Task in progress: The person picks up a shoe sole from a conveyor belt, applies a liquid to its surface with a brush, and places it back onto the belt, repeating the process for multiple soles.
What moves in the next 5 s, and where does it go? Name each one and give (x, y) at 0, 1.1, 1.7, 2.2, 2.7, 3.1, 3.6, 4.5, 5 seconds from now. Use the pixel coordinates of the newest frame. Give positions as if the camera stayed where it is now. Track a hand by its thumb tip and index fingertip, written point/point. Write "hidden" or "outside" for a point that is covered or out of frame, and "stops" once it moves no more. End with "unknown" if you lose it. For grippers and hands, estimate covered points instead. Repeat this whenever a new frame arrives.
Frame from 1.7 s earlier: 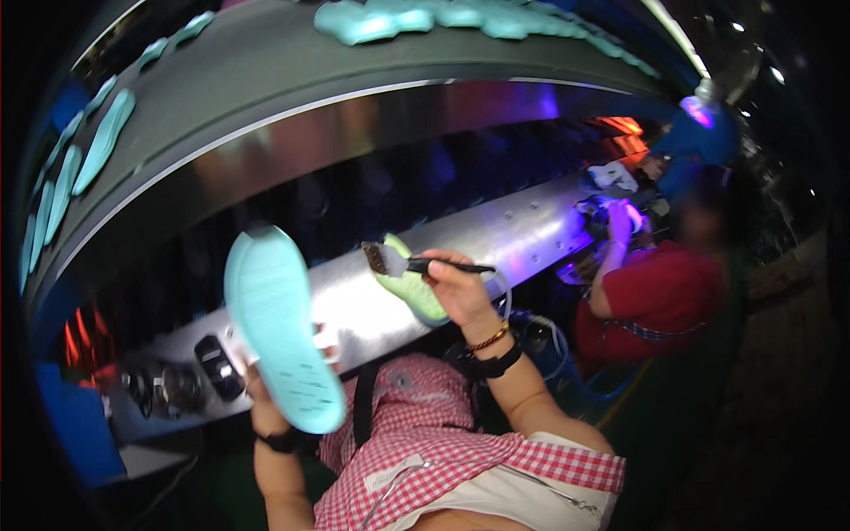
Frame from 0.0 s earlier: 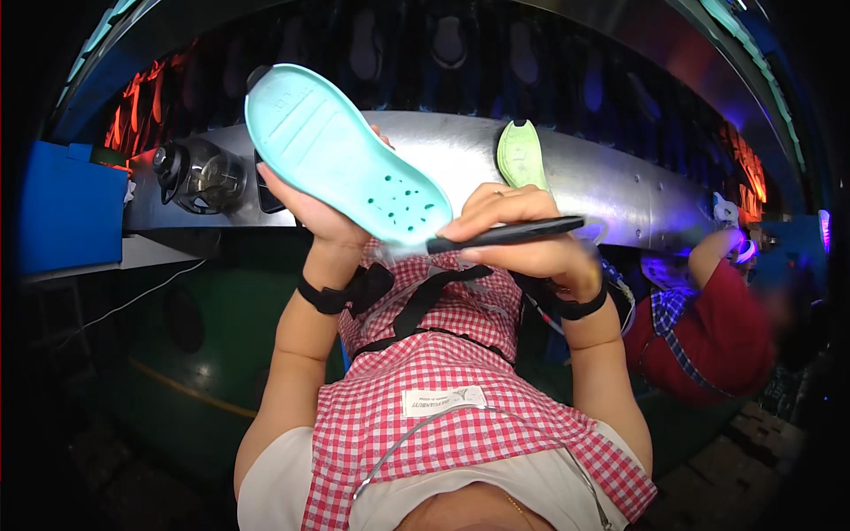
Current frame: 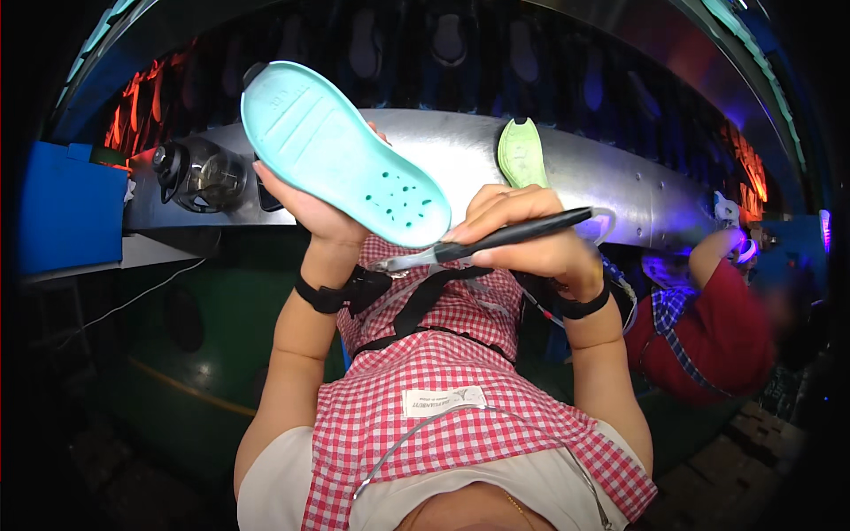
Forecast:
black-handled brush with tube: (481, 242) (486, 254) (498, 245) (453, 224) (484, 253) (477, 216) (454, 244) (486, 252) (497, 217)
turquoise shoe sole: (340, 159) (446, 205) (403, 204) (388, 188) (351, 178) (338, 144) (376, 117) (450, 194) (434, 180)
left hand: (257, 167)/(334, 103) (395, 189)/(430, 194) (312, 178)/(361, 179) (309, 158)/(389, 133) (256, 162)/(337, 110) (240, 134)/(317, 93) (306, 151)/(384, 113) (406, 166)/(434, 173) (388, 167)/(422, 167)
right hand: (477, 259)/(461, 237) (493, 268)/(475, 254) (500, 262)/(489, 244) (448, 235)/(439, 216) (468, 282)/(450, 261) (489, 222)/(475, 200) (445, 255)/(428, 235) (492, 262)/(470, 257) (503, 228)/(483, 207)

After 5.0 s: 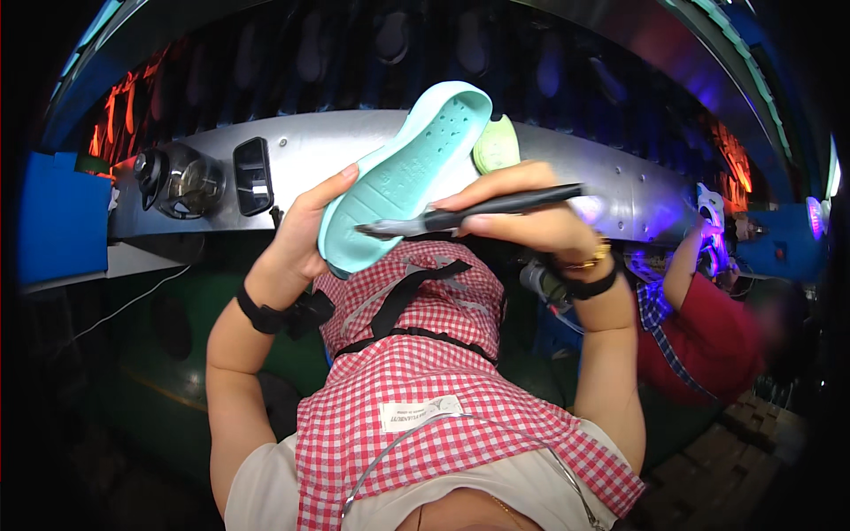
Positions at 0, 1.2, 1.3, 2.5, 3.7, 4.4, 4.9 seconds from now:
black-handled brush with tube: (467, 212) (521, 184) (521, 183) (455, 126) (483, 150) (453, 174) (464, 195)
turquoise shoe sole: hidden outside outside (404, 189) (384, 164) (375, 153) (343, 138)
left hand: (358, 168)/(394, 167) outside outside (346, 158)/(410, 146) (331, 128)/(382, 120) (312, 132)/(364, 112) (262, 150)/(338, 102)
right hand: (474, 223)/(453, 203) (517, 190)/(515, 169) (514, 191)/(514, 170) (439, 132)/(434, 118) (443, 169)/(440, 155) (434, 193)/(429, 172) (454, 215)/(446, 190)

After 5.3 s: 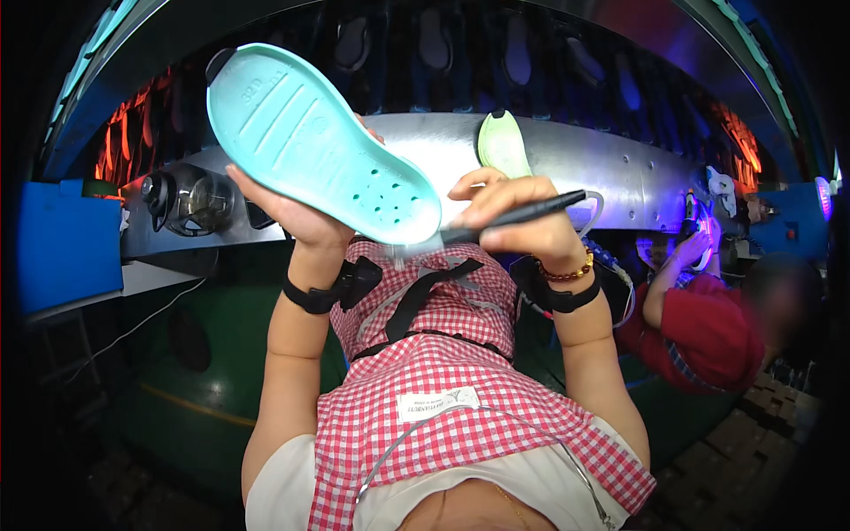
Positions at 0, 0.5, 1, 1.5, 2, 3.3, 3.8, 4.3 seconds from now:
black-handled brush with tube: (478, 227) (473, 232) (508, 266) (507, 275) (436, 242) (450, 230) (458, 227) (464, 263)
turquoise shoe sole: (323, 146) (434, 137) (427, 216) (394, 212) (367, 203) (350, 152) (360, 141) (431, 174)
left hand: (231, 175)/(317, 98) (349, 157)/(406, 149) (370, 196)/(409, 207) (281, 194)/(331, 188) (291, 187)/(350, 150) (285, 185)/(352, 133) (286, 175)/(344, 137) (364, 152)/(416, 160)
right hand: (477, 242)/(468, 223) (465, 249)/(452, 227) (510, 284)/(489, 274) (502, 290)/(491, 276) (430, 252)/(421, 232) (450, 236)/(437, 216) (450, 244)/(436, 220) (465, 273)/(449, 256)

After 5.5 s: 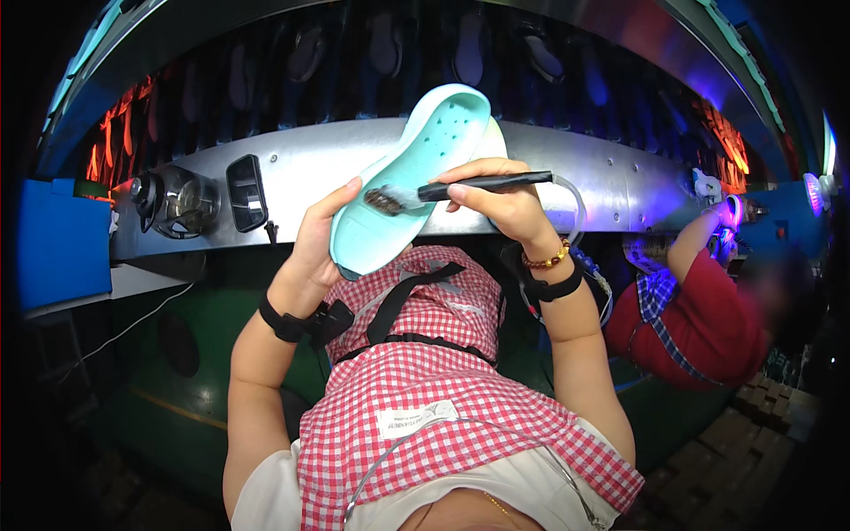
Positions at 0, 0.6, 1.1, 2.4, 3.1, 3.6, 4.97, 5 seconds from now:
black-handled brush with tube: (458, 189) (521, 180) (517, 174) (540, 174) (473, 162) (416, 190) (468, 205) (467, 200)
turquoise shoe sole: (405, 179) (275, 11) outside outside outside outside hidden hidden
turquoise shoe sole: hidden hidden outside outside (391, 160) (376, 167) (321, 127) (328, 118)
left hand: (357, 178)/(397, 178) (174, 39)/outside unknown
right hand: (455, 193)/(441, 178) (535, 189)/(524, 171) (524, 178)/(514, 163) (542, 179)/(537, 162) (477, 166)/(471, 146) (407, 199)/(398, 181) (471, 218)/(458, 197) (473, 206)/(459, 187)

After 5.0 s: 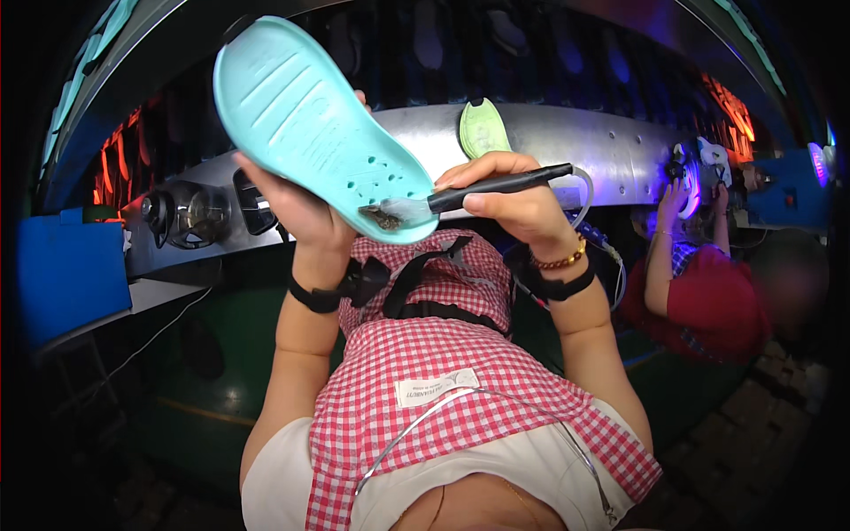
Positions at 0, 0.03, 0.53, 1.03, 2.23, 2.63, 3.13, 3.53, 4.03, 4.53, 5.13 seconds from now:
black-handled brush with tube: (465, 195) (464, 191) (492, 247) (503, 231) (437, 210) (473, 243) (453, 206) (469, 210) (502, 241) (515, 235) (464, 161)
turquoise shoe sole: (319, 133) (324, 123) (447, 155) (414, 194) (365, 179) (321, 159) (351, 113) (359, 103) (438, 171) (414, 195) (395, 149)
left hand: (239, 165)/(316, 96) (246, 157)/(323, 95) (379, 153)/(419, 161) (349, 170)/(390, 179) (290, 164)/(372, 122) (239, 162)/(326, 107) (286, 155)/(357, 108) (288, 137)/(360, 101) (382, 145)/(420, 155) (375, 168)/(403, 177) (344, 157)/(383, 151)
right hand: (469, 208)/(454, 188) (470, 196)/(456, 179) (489, 273)/(467, 257) (505, 247)/(486, 235) (427, 224)/(414, 201) (475, 264)/(460, 246) (445, 218)/(432, 191) (455, 232)/(438, 208) (489, 257)/(467, 244) (512, 237)/(486, 229) (456, 165)/(446, 149)

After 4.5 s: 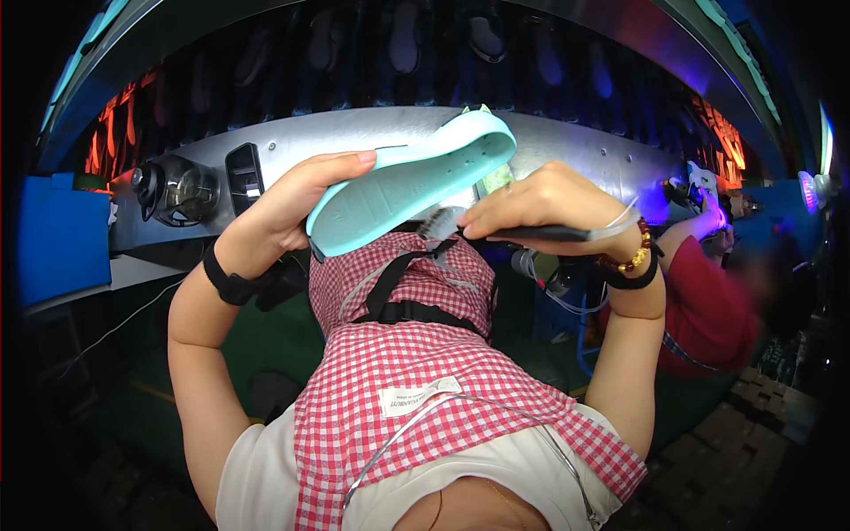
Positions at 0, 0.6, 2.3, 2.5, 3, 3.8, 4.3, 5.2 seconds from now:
black-handled brush with tube: (505, 230) (460, 156) (539, 174) (544, 161) (458, 138) (439, 155) (447, 181) (452, 194)
turquoise shoe sole: (409, 182) (394, 139) hidden hidden hidden hidden hidden hidden
turquoise shoe sole: hidden hidden outside outside (397, 163) (389, 172) (336, 141) (393, 99)
left hand: (374, 153)/(398, 167) (342, 141)/(380, 142) outside (275, 9)/outside (327, 139)/(415, 127) (317, 142)/(397, 122) (255, 150)/(331, 101) (321, 127)/(380, 113)
right hand: (502, 232)/(477, 222) (451, 160)/(443, 144) (535, 185)/(532, 168) (547, 169)/(544, 151) (457, 138)/(451, 124) (421, 170)/(412, 151) (432, 213)/(421, 191) (441, 225)/(423, 203)

